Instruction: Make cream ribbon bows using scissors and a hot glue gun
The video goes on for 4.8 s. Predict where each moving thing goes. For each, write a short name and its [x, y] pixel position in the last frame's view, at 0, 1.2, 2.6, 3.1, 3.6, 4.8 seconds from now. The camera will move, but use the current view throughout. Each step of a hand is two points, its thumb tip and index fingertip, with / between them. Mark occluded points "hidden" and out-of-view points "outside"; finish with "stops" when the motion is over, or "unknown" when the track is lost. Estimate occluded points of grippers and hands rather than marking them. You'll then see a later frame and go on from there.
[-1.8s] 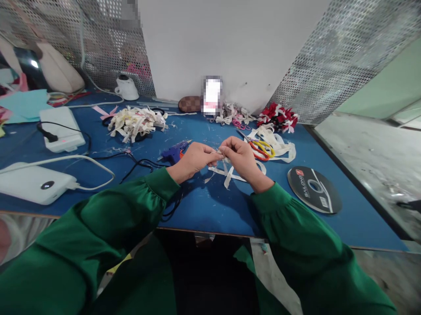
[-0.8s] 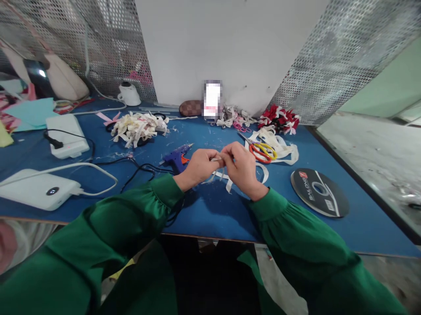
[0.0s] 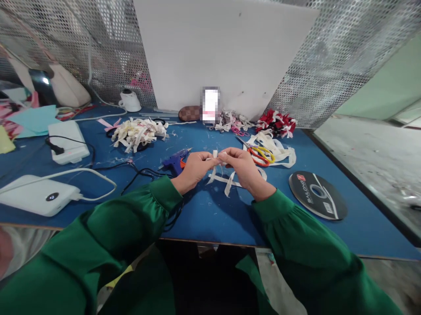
left hand: [226, 158]/[211, 167] [229, 165]/[221, 169] [225, 156]/[224, 167] [226, 161]/[221, 169] [222, 155]/[218, 161] [220, 149]/[216, 157]
right hand: [219, 153]/[221, 157] [220, 153]/[223, 157] [223, 151]/[226, 156] [221, 153]/[224, 158] [227, 143]/[224, 153] [219, 154]/[223, 160]

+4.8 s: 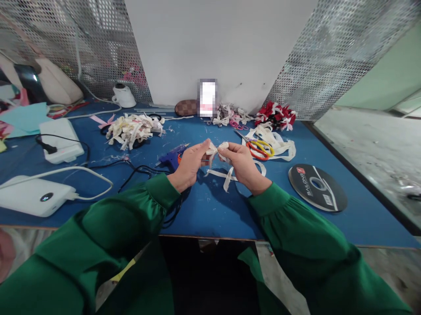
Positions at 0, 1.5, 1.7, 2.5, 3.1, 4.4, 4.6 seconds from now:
cream ribbon bow: [216, 151] [212, 147] [217, 149] [219, 156] stops
left hand: [217, 143]/[214, 152] [218, 144]/[213, 154] [222, 149]/[216, 159] [224, 154]/[217, 160] [224, 152]/[217, 159] [225, 155]/[214, 163] [226, 156]/[216, 162]
right hand: [216, 149]/[221, 155] [222, 152]/[218, 152] [224, 144]/[224, 142] [219, 149]/[221, 155] [223, 147]/[225, 155] [218, 150]/[223, 157] [220, 150]/[223, 156]

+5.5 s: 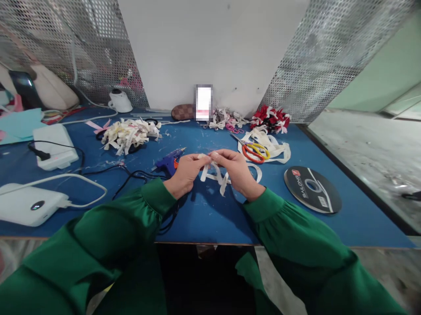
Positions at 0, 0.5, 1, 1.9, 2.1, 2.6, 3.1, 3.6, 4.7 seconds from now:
cream ribbon bow: [210, 161] [211, 167] [212, 175] [183, 139] [148, 135] [138, 132] [163, 144] [180, 158] [182, 160]
blue hot glue gun: [169, 161] [169, 161] [169, 161] [169, 161] [169, 161] [165, 165] [207, 144] [199, 157] [191, 165]
left hand: [216, 158]/[210, 165] [220, 163]/[213, 171] [218, 168]/[211, 177] [186, 137]/[183, 143] [147, 129]/[143, 135] [135, 126]/[133, 132] [167, 141]/[163, 151] [180, 157]/[182, 163] [183, 161]/[186, 166]
right hand: [213, 155]/[212, 158] [213, 156]/[213, 160] [207, 162]/[209, 164] [211, 154]/[213, 152] [176, 172]/[183, 162] [178, 179]/[178, 169] [205, 166]/[212, 159] [202, 181]/[203, 174] [194, 184]/[200, 184]

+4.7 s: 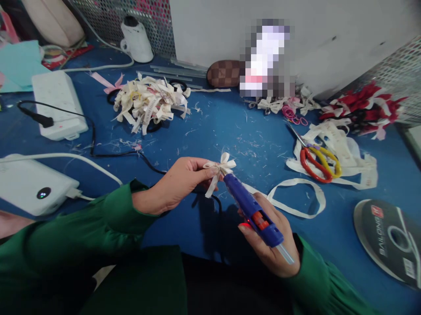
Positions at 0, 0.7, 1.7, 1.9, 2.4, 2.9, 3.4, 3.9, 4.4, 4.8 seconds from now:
cream ribbon bow: [221, 166] [221, 167] [221, 167] [220, 166] [221, 167] [222, 169] [221, 167] [206, 137] [257, 142] [261, 172]
blue hot glue gun: [253, 209] [253, 209] [253, 207] [252, 208] [260, 205] [266, 204] [315, 220] [248, 194] [223, 197] [233, 181]
left hand: [223, 171]/[225, 176] [224, 172]/[224, 177] [223, 171]/[225, 176] [224, 171]/[224, 176] [223, 171]/[225, 175] [223, 172]/[224, 180] [223, 169]/[223, 170] [207, 143]/[206, 150] [259, 154]/[248, 157] [267, 180]/[255, 180]
right hand: [238, 220]/[245, 215] [237, 220]/[247, 218] [239, 219]/[248, 218] [238, 218]/[247, 218] [245, 220]/[247, 219] [251, 217]/[246, 213] [300, 238]/[274, 207] [231, 190]/[235, 183] [226, 171]/[227, 162] [323, 119]/[314, 120]

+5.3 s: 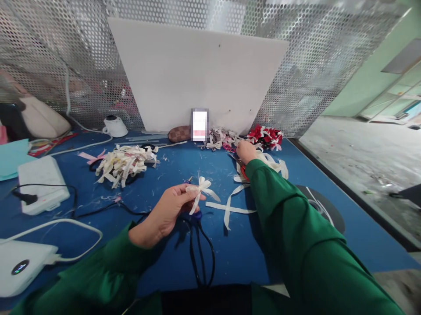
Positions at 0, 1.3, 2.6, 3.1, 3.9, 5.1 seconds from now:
cream ribbon bow: [201, 189] [208, 199] [209, 202] [210, 203] [210, 205] [212, 207]
small pink hair elastic: hidden [211, 207] [211, 210] [211, 212] [210, 213] [211, 216]
left hand: [202, 190]/[201, 195] [210, 202]/[210, 202] [213, 205]/[211, 205] [212, 206]/[211, 208] [213, 207]/[211, 208] [214, 208]/[212, 210]
right hand: [239, 146]/[239, 146] [218, 200]/[215, 203] [215, 204]/[213, 207] [216, 205]/[216, 210] [216, 204]/[216, 202] [213, 206]/[214, 201]

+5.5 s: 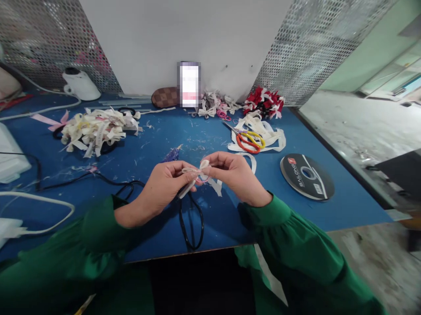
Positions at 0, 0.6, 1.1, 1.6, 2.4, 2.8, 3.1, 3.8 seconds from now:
red and yellow scissors: [247, 139] [244, 138] [247, 138] [272, 109] [252, 183] [245, 182] [245, 183] [249, 177]
left hand: [203, 173]/[201, 175] [202, 175]/[203, 177] [201, 175]/[203, 176] [200, 174]/[202, 175] [196, 169]/[197, 171] stops
right hand: [204, 168]/[204, 164] [252, 147]/[254, 146] [253, 151]/[256, 152] [265, 129]/[264, 129] [205, 184]/[205, 178] [202, 180]/[201, 177] [201, 179]/[202, 177] [205, 178]/[205, 175]

